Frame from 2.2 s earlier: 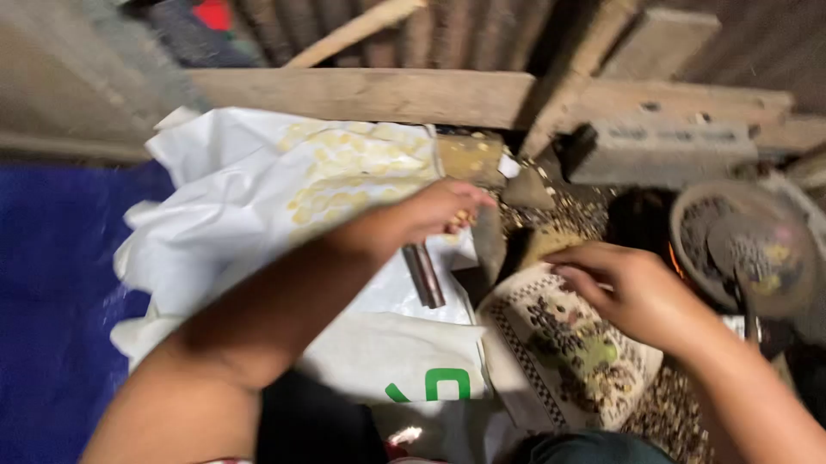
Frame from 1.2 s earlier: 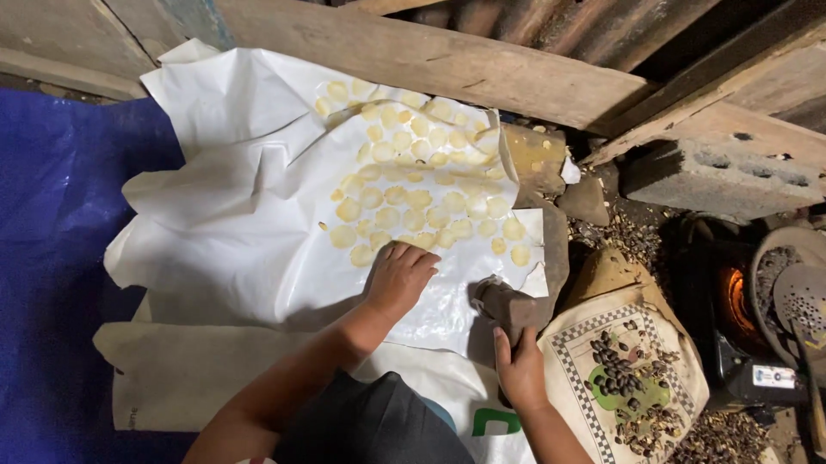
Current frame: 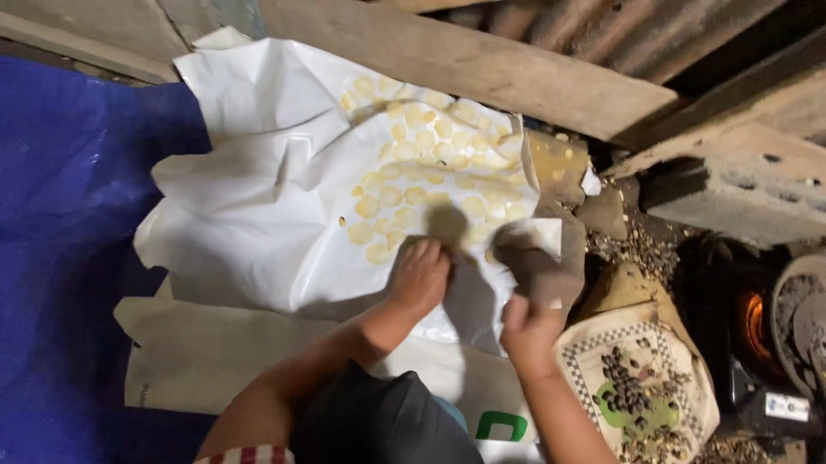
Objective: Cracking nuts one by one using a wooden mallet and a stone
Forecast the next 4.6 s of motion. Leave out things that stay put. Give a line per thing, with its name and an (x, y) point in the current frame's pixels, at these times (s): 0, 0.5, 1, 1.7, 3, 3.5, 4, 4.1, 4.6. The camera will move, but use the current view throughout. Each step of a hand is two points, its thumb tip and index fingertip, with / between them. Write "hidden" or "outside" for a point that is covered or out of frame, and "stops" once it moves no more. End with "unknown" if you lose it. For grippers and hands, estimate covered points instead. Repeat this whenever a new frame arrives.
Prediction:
wooden-handled mallet: (537, 277) (560, 258) (510, 247) (475, 277) (457, 258) (434, 264) (433, 260) (431, 253) (413, 276)
left hand: (447, 266)/(445, 261) (453, 259)/(453, 246) (429, 283)/(432, 268) (416, 266)/(413, 271) (405, 261)/(400, 258) (391, 259)/(386, 253) (379, 261)/(376, 260) (384, 263)/(379, 263) (372, 255)/(372, 249)
right hand: (518, 298)/(518, 304) (533, 281)/(533, 285) (499, 264)/(515, 281) (467, 297)/(489, 294) (451, 274)/(470, 279) (438, 281)/(453, 290) (426, 280)/(452, 275) (427, 271)/(448, 274) (409, 296)/(436, 287)

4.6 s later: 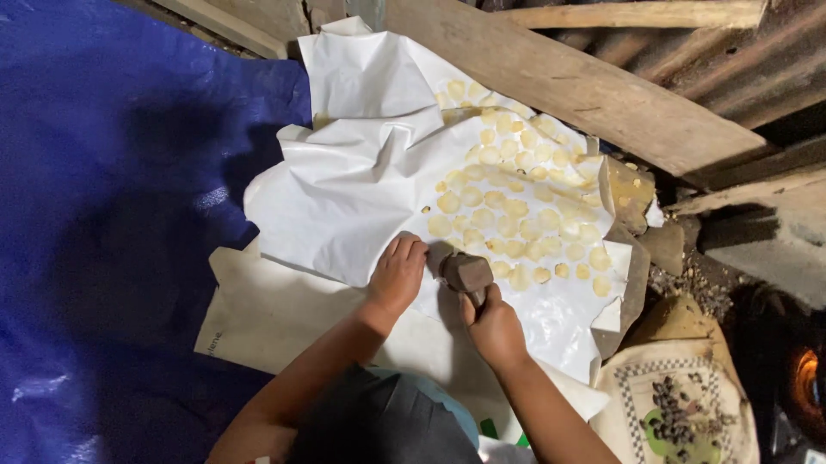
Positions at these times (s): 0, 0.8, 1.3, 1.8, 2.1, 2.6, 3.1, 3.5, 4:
wooden-handled mallet: (470, 278) (526, 337) (530, 344) (525, 343) (524, 341) (523, 340) (526, 345) (535, 335) (730, 337)
left hand: (423, 252)/(425, 247) (414, 215)/(423, 185) (413, 235)/(416, 217) (386, 227)/(395, 221) (396, 257)/(392, 245) (395, 234)/(403, 231) (406, 181)/(401, 180) (452, 199)/(455, 195) (539, 283)/(534, 281)
right hand: (459, 298)/(483, 293) (514, 357)/(527, 364) (519, 364)/(534, 364) (515, 366)/(530, 365) (514, 361)/(529, 365) (514, 361)/(529, 362) (514, 367)/(528, 367) (526, 365)/(540, 368) (683, 343)/(659, 364)

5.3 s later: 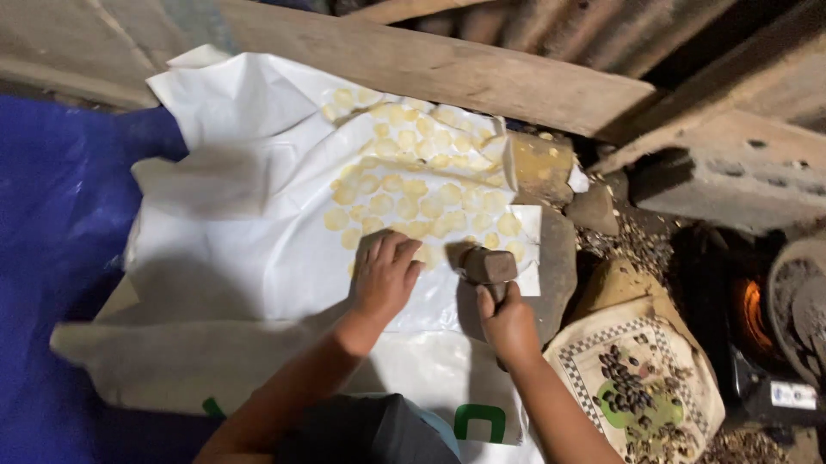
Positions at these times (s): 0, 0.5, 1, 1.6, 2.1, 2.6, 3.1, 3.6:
wooden-handled mallet: (492, 276) (492, 258) (468, 274) (471, 265) (455, 284) (526, 274) (448, 245) (489, 275)
white plastic sheet with flattened chips: (336, 200) (336, 200) (336, 200) (336, 200) (336, 200) (336, 200) (323, 195) (347, 171)
left hand: (422, 258)/(425, 237) (424, 256)/(428, 256) (418, 254)/(419, 234) (410, 265)/(409, 263) (402, 257)/(403, 253) (418, 269)/(418, 244) (372, 239)/(352, 209) (381, 207)/(355, 170)
right hand: (481, 285)/(503, 289) (485, 275)/(501, 287) (464, 292)/(483, 299) (463, 283)/(480, 294) (443, 302)/(466, 302) (485, 288)/(482, 266) (439, 270)/(460, 283) (479, 291)/(496, 303)

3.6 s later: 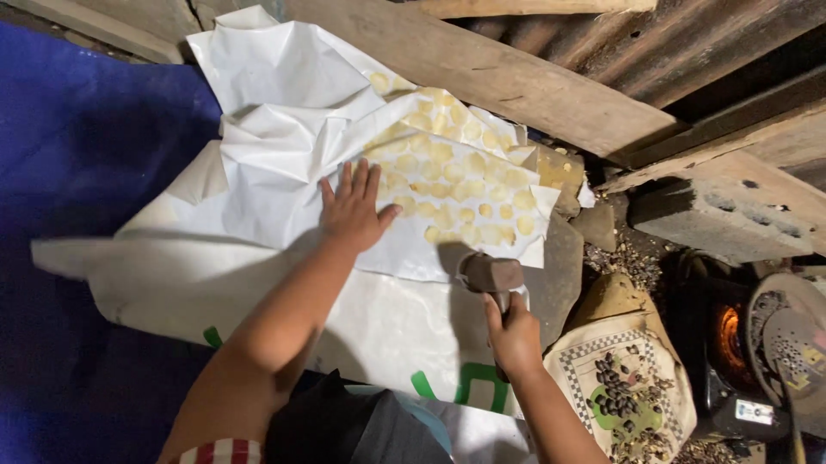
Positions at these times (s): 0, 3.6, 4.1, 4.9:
wooden-handled mallet: (494, 284) (551, 294) stops
white plastic sheet with flattened chips: (374, 168) (402, 209) stops
perforated metal skimmer: (790, 367) (805, 384) outside outside
right hand: (485, 298)/(498, 311) (773, 433)/(771, 426) (782, 455)/(791, 453) outside

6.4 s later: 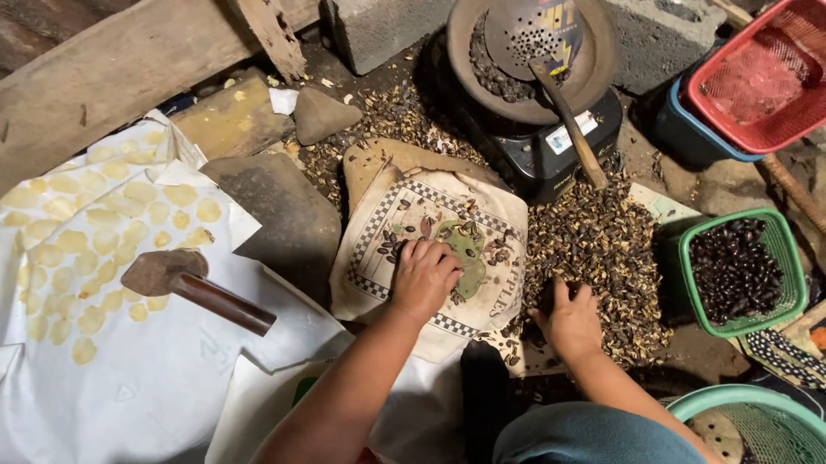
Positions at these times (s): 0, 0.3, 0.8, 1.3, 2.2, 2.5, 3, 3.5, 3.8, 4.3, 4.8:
round grey stone: (555, 298) (556, 260) (481, 262) (498, 257) (484, 255) (489, 257) (463, 257) (464, 259) (485, 255) (470, 243) (461, 245)
left hand: (458, 273)/(456, 264) (459, 274)/(456, 267) (457, 272)/(453, 266) (469, 269)/(460, 264) (459, 263)/(458, 246) (448, 260)/(449, 248) (444, 264)/(439, 245) (438, 256)/(439, 243) (454, 258)/(449, 248) (444, 256)/(439, 247) (430, 263)/(427, 247)
right hand: (529, 313)/(556, 281) (540, 260)/(546, 243) (485, 274)/(475, 248) (497, 270)/(503, 238) (484, 267)/(491, 233) (485, 268)/(492, 240) (465, 275)/(461, 243) (470, 279)/(465, 247) (488, 271)/(493, 242) (471, 256)/(474, 227) (465, 259)/(465, 226)

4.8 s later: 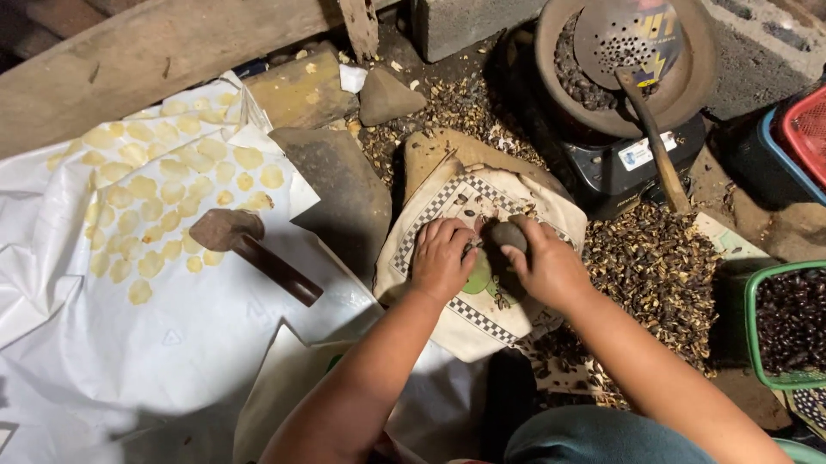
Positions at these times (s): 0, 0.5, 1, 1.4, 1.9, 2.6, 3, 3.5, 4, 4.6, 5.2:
round grey stone: (508, 238) (517, 233) (502, 249) (482, 247) (493, 253) (488, 238) (487, 233) (487, 234) (473, 241) (479, 241) (480, 224)
left hand: (472, 252)/(471, 236) (471, 255)/(470, 237) (470, 249)/(470, 239) (460, 250)/(461, 234) (462, 252)/(461, 245) (459, 245)/(460, 239) (465, 249)/(461, 232) (456, 240)/(457, 235) (454, 245)/(453, 229) (458, 247)/(453, 237) (447, 248)/(449, 231)
right hand: (510, 253)/(515, 221) (513, 243)/(523, 217) (501, 272)/(497, 250) (486, 265)/(482, 231) (503, 278)/(500, 247) (493, 257)/(494, 230) (491, 250)/(494, 215) (488, 250)/(497, 224) (479, 259)/(473, 227) (487, 259)/(483, 227) (479, 243)/(484, 215)

